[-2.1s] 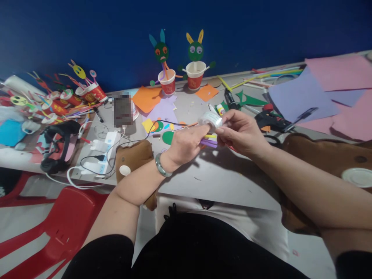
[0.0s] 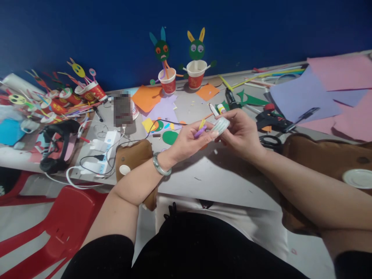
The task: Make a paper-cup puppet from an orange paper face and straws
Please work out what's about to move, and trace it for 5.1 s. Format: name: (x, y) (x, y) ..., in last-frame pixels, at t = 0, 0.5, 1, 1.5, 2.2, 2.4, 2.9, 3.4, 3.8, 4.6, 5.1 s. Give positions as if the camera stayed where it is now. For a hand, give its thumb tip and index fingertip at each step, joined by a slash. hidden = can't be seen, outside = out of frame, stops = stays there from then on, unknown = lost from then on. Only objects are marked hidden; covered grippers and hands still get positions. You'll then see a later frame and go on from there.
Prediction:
clear tape roll: (220, 126) (219, 125) (215, 131) (216, 131) (215, 132) (215, 131) (222, 124) (225, 125) (222, 130) (219, 126) (218, 134)
left hand: (225, 131)/(214, 136) (222, 129)/(216, 133) (218, 133)/(208, 135) (220, 134)/(206, 136) (212, 136)/(203, 137) (216, 134)/(201, 138) (225, 135)/(215, 134) (224, 135)/(220, 129) (226, 132)/(216, 132) (221, 127)/(210, 133) (221, 136)/(214, 143)
right hand: (206, 129)/(220, 121) (208, 128)/(221, 122) (209, 136)/(212, 128) (211, 135)/(212, 126) (212, 135)/(214, 129) (212, 134)/(216, 129) (221, 124)/(216, 116) (223, 124)/(222, 118) (221, 125)/(222, 122) (224, 125)/(222, 127) (221, 132)/(219, 132)

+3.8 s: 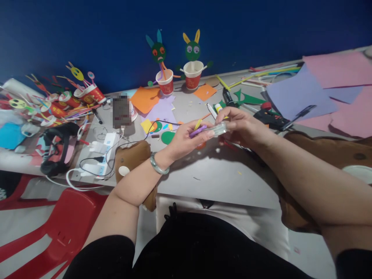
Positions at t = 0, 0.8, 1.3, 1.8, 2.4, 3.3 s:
clear tape roll: (219, 129) (216, 126) (215, 134) (217, 136) (200, 113) (198, 112)
bunch of purple and yellow straws: (198, 129) (195, 129) (196, 133) (199, 135) (184, 127) (187, 124)
purple-handled snips: hidden hidden hidden hidden (254, 150) (254, 141)
left hand: (223, 132)/(213, 131) (217, 127)/(207, 133) (218, 135)/(212, 143) (213, 138)/(214, 145) (198, 105)/(201, 121) (204, 113)/(200, 123)
right hand: (218, 125)/(219, 122) (220, 125)/(218, 127) (218, 132)/(217, 131) (218, 133)/(219, 131) (228, 107)/(236, 96) (258, 144)/(254, 136)

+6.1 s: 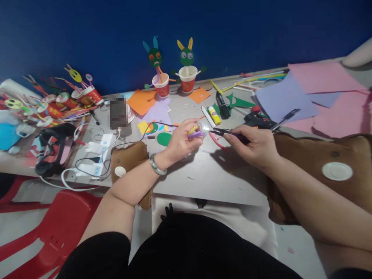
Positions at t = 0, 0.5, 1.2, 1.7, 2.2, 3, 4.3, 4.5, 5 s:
clear tape roll: (201, 129) (210, 137) (212, 139) (212, 139) (211, 136) (204, 126) (207, 133) (202, 126) (204, 129)
bunch of purple and yellow straws: (195, 133) (203, 143) (207, 151) (204, 146) (198, 136) (195, 137) (199, 141) (194, 134) (195, 136)
purple-handled snips: (228, 134) (236, 132) (231, 136) (228, 135) (231, 132) (229, 134) (236, 132) (234, 134) (230, 139)
left hand: (202, 139)/(199, 135) (209, 152)/(208, 142) (213, 155)/(212, 146) (215, 152)/(210, 139) (213, 141)/(207, 137) (199, 134)/(201, 125) (206, 142)/(210, 132) (202, 133)/(201, 126) (205, 137)/(204, 128)
right hand: (223, 135)/(229, 141) (219, 137)/(228, 138) (217, 140)/(222, 142) (210, 144)/(222, 146) (216, 139)/(226, 139) (223, 137)/(233, 144) (223, 135)/(238, 146) (223, 137)/(238, 146) (220, 141)/(236, 149)

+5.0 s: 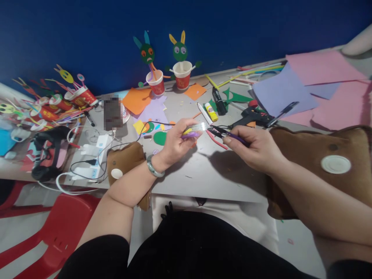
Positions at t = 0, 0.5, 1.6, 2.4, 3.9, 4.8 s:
purple-handled snips: (227, 136) (228, 136) (225, 135) (236, 124) (226, 135) (228, 134)
left hand: (200, 135)/(199, 126) (198, 138)/(201, 126) (203, 135)/(201, 128) (197, 127)/(196, 123) (197, 136)/(200, 124) (198, 139)/(203, 127)
right hand: (216, 138)/(233, 146) (216, 139)/(231, 147) (214, 136)/(229, 146) (228, 126)/(241, 136) (217, 138)/(231, 146) (216, 138)/(234, 146)

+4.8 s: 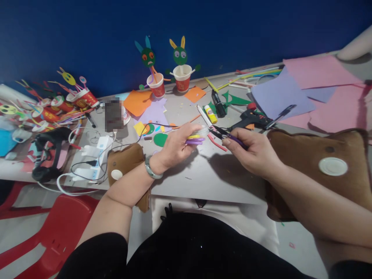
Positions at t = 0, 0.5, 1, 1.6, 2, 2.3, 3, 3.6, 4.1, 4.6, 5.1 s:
clear tape roll: (200, 132) (201, 132) (204, 136) (208, 140) (215, 135) (213, 142) (211, 143) (200, 130) stops
bunch of purple and yellow straws: (194, 140) (194, 141) (211, 161) (193, 136) (198, 141) (199, 143) (197, 140) (189, 134) (190, 136) stops
purple-handled snips: (227, 136) (227, 135) (229, 130) (234, 132) (244, 133) (235, 139) (240, 145) (223, 139) (223, 139) (224, 139) (233, 133)
left hand: (198, 140)/(203, 129) (195, 140)/(204, 130) (203, 151)/(214, 144) (209, 142)/(205, 136) (210, 145)/(210, 139) (208, 151)/(217, 129) (217, 152)/(207, 143) (205, 137)/(197, 130) (203, 137)/(198, 130) (203, 138)/(200, 130) (204, 140)/(201, 133)
right hand: (215, 139)/(233, 148) (215, 138)/(232, 148) (218, 132)/(233, 143) (213, 140)/(227, 141) (207, 147)/(237, 141) (207, 153)/(233, 145) (214, 148)/(235, 147) (220, 144)/(226, 147) (221, 144)/(228, 148) (220, 144)/(228, 149) (227, 138)/(236, 145)

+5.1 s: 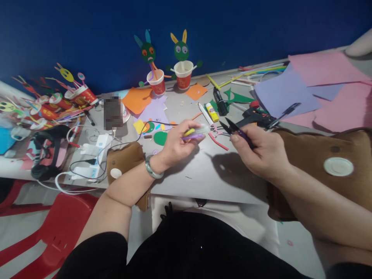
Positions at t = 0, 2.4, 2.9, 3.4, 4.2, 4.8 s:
clear tape roll: (202, 129) (195, 137) (197, 133) (197, 129) (198, 129) (200, 133)
bunch of purple and yellow straws: (192, 136) (187, 132) (187, 126) (183, 123) (184, 125) (188, 129)
purple-handled snips: (237, 132) (250, 149) (256, 167) (256, 167) hidden hidden
left hand: (205, 139)/(203, 131) (214, 149)/(197, 132) (204, 135)/(195, 130) (196, 131)/(190, 126) (200, 129)/(194, 125) (196, 137)/(188, 135)
right hand: (229, 137)/(239, 144) (243, 150)/(257, 154) unknown

